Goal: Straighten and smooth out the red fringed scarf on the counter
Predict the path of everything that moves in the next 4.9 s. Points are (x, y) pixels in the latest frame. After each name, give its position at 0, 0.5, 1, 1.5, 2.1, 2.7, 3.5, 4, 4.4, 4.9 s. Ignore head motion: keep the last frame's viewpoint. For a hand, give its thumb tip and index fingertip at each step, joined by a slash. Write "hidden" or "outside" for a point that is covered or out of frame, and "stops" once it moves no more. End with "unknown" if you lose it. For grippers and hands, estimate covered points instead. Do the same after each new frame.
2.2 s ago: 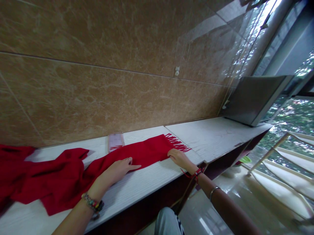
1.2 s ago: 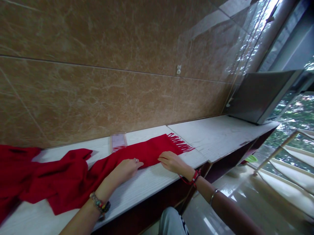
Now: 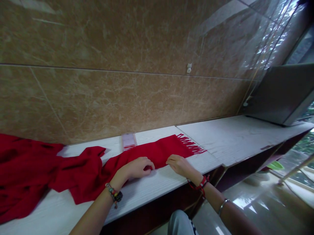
red fringed scarf: (127, 156) (128, 154) (129, 156) (130, 155) (130, 156) (128, 155) (113, 173) (117, 161) (119, 158) (117, 157)
left hand: (151, 169)/(155, 171) (153, 162)/(160, 163) (166, 153)/(170, 149) (170, 155)/(174, 147) (173, 149)/(176, 146) (158, 154)/(157, 145) (81, 173)/(80, 166) (137, 179)/(143, 170) (128, 177)/(138, 169) (131, 169)/(133, 169)
right hand: (169, 163)/(166, 165) (170, 163)/(166, 165) (171, 160)/(170, 160) (177, 155)/(176, 150) (179, 156)/(183, 149) (181, 155)/(182, 150) (148, 165)/(144, 156) (151, 162)/(147, 155) (149, 165)/(145, 159) (145, 168)/(143, 166)

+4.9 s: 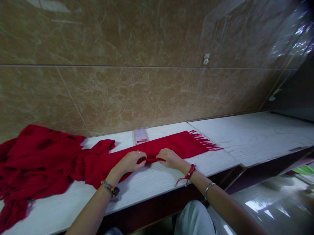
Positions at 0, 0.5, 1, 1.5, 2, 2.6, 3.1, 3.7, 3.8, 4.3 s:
left hand: (145, 162)/(147, 162) (146, 164)/(147, 165) (146, 166)/(147, 166) (151, 167)/(154, 165) (150, 165)/(154, 166) (151, 166)/(154, 165) (152, 167)/(153, 167) (152, 168)/(153, 168) (151, 167)/(152, 169) (148, 168)/(150, 169)
right hand: (158, 161)/(155, 160) (177, 157)/(173, 157) (182, 155)/(179, 155) (185, 154)/(181, 154) (179, 159)/(178, 160) (174, 159)/(172, 160) (175, 159)/(171, 159) (165, 165)/(163, 162) (163, 165)/(162, 164) (158, 168)/(156, 164)

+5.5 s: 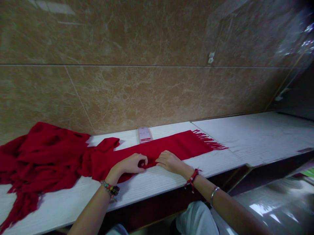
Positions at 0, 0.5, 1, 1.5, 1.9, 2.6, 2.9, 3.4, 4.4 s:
red fringed scarf: (134, 150) (134, 150) (134, 151) (135, 151) (135, 152) (135, 152) (135, 151) (136, 158) (139, 150)
left hand: (144, 170)/(145, 167) (144, 169)/(144, 168) (143, 170)/(144, 167) (142, 171)/(142, 169) (140, 171)/(142, 172) (141, 170)/(142, 170) (142, 170)/(145, 170) (135, 161)/(135, 154) (144, 170)/(149, 159)
right hand: (157, 165)/(156, 162) (151, 166)/(154, 166) (149, 167)/(150, 168) (148, 169)/(150, 168) (148, 171)/(148, 169) (147, 169)/(148, 168) (152, 170)/(149, 172) (153, 171)/(151, 173) (179, 167)/(175, 159)

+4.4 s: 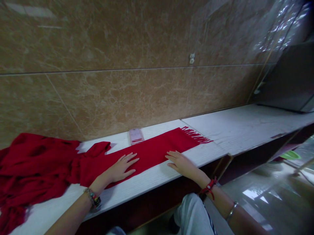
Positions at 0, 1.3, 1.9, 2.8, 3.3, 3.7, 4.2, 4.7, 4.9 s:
red fringed scarf: (130, 151) (130, 160) (130, 160) (130, 160) (131, 159) (131, 155) stops
left hand: (136, 170)/(140, 160) (160, 159)/(160, 160) (161, 163)/(161, 160) (162, 156)/(164, 156) (157, 158)/(161, 158) (152, 164)/(158, 165) (160, 148)/(161, 144) (155, 159)/(159, 148) (152, 168)/(157, 155)
right hand: (168, 164)/(165, 156) (174, 154)/(170, 155) (174, 157)/(170, 155) (171, 154)/(168, 152) (172, 155)/(171, 155) stops

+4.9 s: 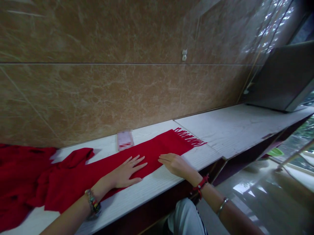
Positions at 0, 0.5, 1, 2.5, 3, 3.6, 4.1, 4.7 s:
red fringed scarf: (115, 163) (114, 177) (113, 174) (118, 169) (115, 175) (117, 174) (117, 173) (119, 163)
left hand: (140, 179)/(147, 163) (126, 166)/(132, 157) (127, 153)/(131, 150) (121, 139)/(127, 135) (126, 154)/(127, 151) (130, 153)/(131, 152) (132, 147)/(134, 144) (134, 137)/(136, 135)
right hand: (164, 164)/(157, 163) (159, 165)/(153, 163) (142, 180)/(135, 180) (140, 181)/(141, 181) (141, 177)/(142, 177) (140, 179)/(138, 179) (140, 178)/(140, 178) (145, 169)/(142, 169)

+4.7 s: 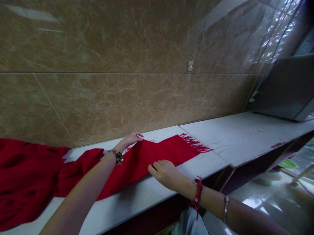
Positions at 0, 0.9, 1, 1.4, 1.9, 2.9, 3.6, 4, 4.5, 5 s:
red fringed scarf: (129, 164) (137, 156) (138, 156) (138, 156) (135, 158) (127, 159) (126, 162) (126, 160) (129, 158) (127, 156)
left hand: (142, 140)/(144, 138) (178, 130)/(179, 129) (178, 130)/(179, 130) (178, 133)/(179, 133) (178, 133)/(178, 132) (144, 163)/(146, 154) (115, 159)/(117, 156) (102, 152)/(104, 151) (121, 169)/(127, 161) (137, 172)/(139, 161)
right hand: (153, 171)/(151, 172) (201, 150)/(197, 150) (201, 151)/(197, 150) (200, 153)/(195, 152) (198, 153)/(193, 150) (177, 151)/(174, 147) (145, 150)/(143, 145) (149, 146)/(148, 145) (152, 146)/(148, 143) (151, 160)/(141, 153)

